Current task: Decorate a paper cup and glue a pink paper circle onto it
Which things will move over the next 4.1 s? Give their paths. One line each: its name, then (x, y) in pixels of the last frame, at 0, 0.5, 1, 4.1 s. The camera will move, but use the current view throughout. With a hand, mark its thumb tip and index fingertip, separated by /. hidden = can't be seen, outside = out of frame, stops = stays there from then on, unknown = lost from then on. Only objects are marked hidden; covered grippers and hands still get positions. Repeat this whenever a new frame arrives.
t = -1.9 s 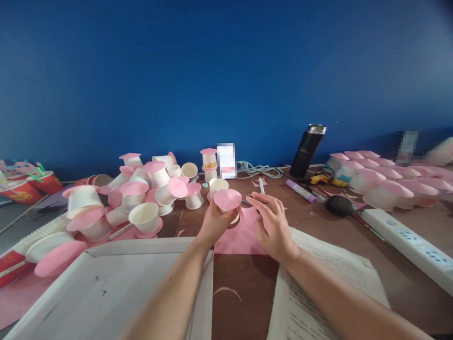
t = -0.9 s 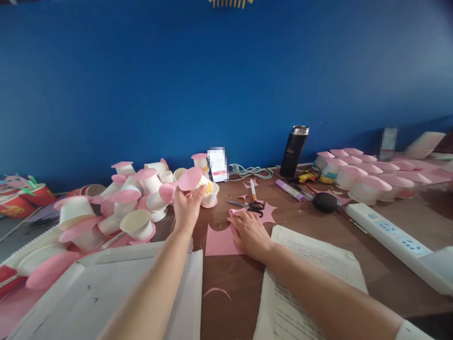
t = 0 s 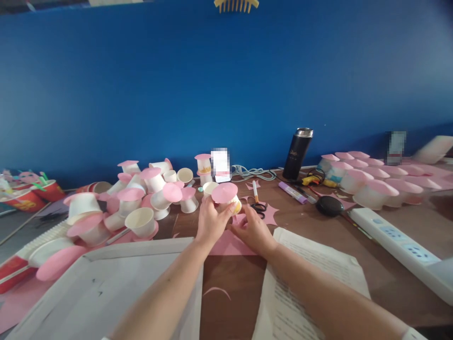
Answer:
decorated paper cup with pink circle top: (227, 198) (181, 214) (176, 214) (179, 217)
white paper cup with pink circle top: (166, 195) (166, 195) (166, 195) (139, 165)
left hand: (234, 203)/(223, 194) (188, 218)/(173, 211) (179, 220)/(166, 217) (137, 158)/(130, 154)
right hand: (231, 225)/(236, 211) (234, 227)/(232, 215) (235, 227)/(231, 220) (234, 227)/(230, 225)

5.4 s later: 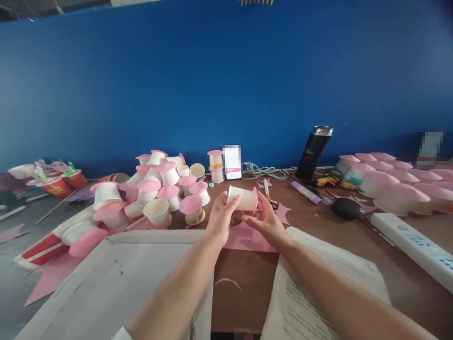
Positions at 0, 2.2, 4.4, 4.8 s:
white paper cup with pink circle base: (243, 198) (116, 168) hidden hidden
white paper cup with small pink circle: (197, 172) (197, 172) hidden (138, 151)
right hand: (245, 215)/(257, 189) (240, 235)/(234, 220) (240, 228)/(233, 224) (239, 228)/(233, 224)

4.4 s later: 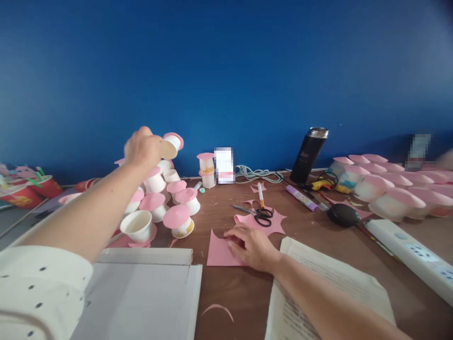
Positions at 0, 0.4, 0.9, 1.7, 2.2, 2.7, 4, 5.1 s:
white paper cup with small pink circle: hidden (111, 157) (119, 168) hidden hidden hidden hidden hidden
short stack of white paper cups: (171, 177) (171, 177) (171, 177) (182, 175) (189, 175) (187, 173) (237, 213) (268, 179)
right hand: (232, 242)/(225, 237) (231, 242)/(225, 237) (232, 242)/(225, 237) (233, 240)/(225, 238) (233, 239)/(225, 238) (233, 239)/(225, 237) (246, 220)/(244, 223) (266, 204)/(265, 195)

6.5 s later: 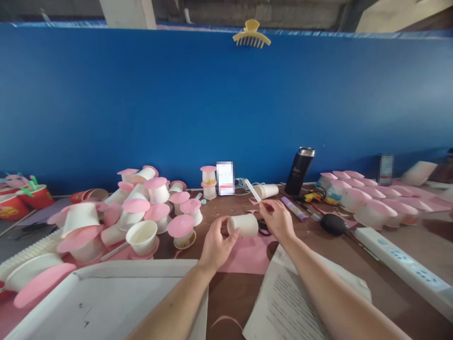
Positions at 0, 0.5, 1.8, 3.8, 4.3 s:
plain white paper cup: (243, 226) (229, 223) (234, 219) (244, 214) (253, 217)
white marker with orange end: (254, 193) (238, 208) (261, 223) (262, 223) (271, 221)
orange marker cap: hidden hidden (245, 239) (248, 257) (248, 257)
printed paper sheets: (306, 297) (332, 297) stops
left hand: (236, 230)/(230, 218) (230, 226)/(224, 207) (238, 225)/(242, 228) unknown
right hand: (262, 205)/(261, 204) (250, 221)/(248, 217) (260, 221)/(259, 233) (251, 222)/(254, 212) (259, 213)/(258, 213)

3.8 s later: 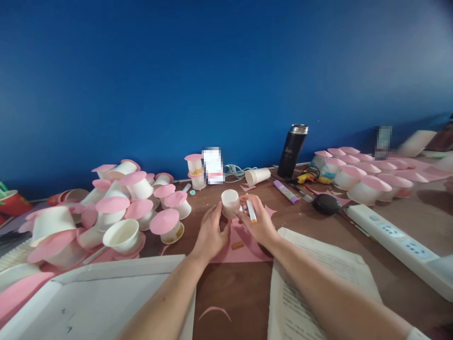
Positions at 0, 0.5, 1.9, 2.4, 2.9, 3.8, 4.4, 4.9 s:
plain white paper cup: (231, 203) (241, 205) (222, 201) (223, 204) (231, 207) (229, 207) (218, 207) (224, 208)
white marker with orange end: (251, 211) (260, 207) (252, 235) (251, 233) (254, 230) (253, 233) (251, 236) (255, 231)
right hand: (239, 210)/(242, 200) (246, 201)/(247, 200) (239, 226)/(234, 215) (238, 224)/(234, 214) (240, 225)/(235, 214) (238, 227)/(233, 216) (236, 232)/(229, 225) (240, 224)/(234, 213)

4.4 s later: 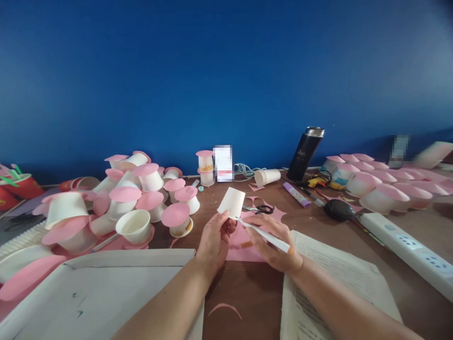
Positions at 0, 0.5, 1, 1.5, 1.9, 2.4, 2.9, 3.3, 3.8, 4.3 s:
plain white paper cup: (231, 204) (237, 206) (243, 220) (244, 215) (243, 214) (245, 215) (242, 210) (244, 211) stops
white marker with orange end: (268, 236) (271, 231) (275, 225) (272, 228) (278, 226) (279, 224) (273, 228) (279, 224) (280, 224) (286, 219)
left hand: (229, 212)/(228, 214) (238, 217)/(239, 218) (241, 217)/(244, 233) (251, 226)/(253, 228) (239, 215)/(247, 214) (235, 214)/(249, 213) (248, 221)/(251, 213) (234, 214)/(247, 213) (249, 228)/(253, 219) (247, 229)/(257, 219)
right hand: (251, 230)/(244, 222) (255, 223)/(249, 212) (262, 218)/(258, 208) (257, 222)/(251, 212) (262, 219)/(257, 208) (263, 218)/(258, 208) (258, 221)/(253, 211) (263, 218)/(258, 209) (263, 218)/(258, 209) (270, 211)/(265, 203)

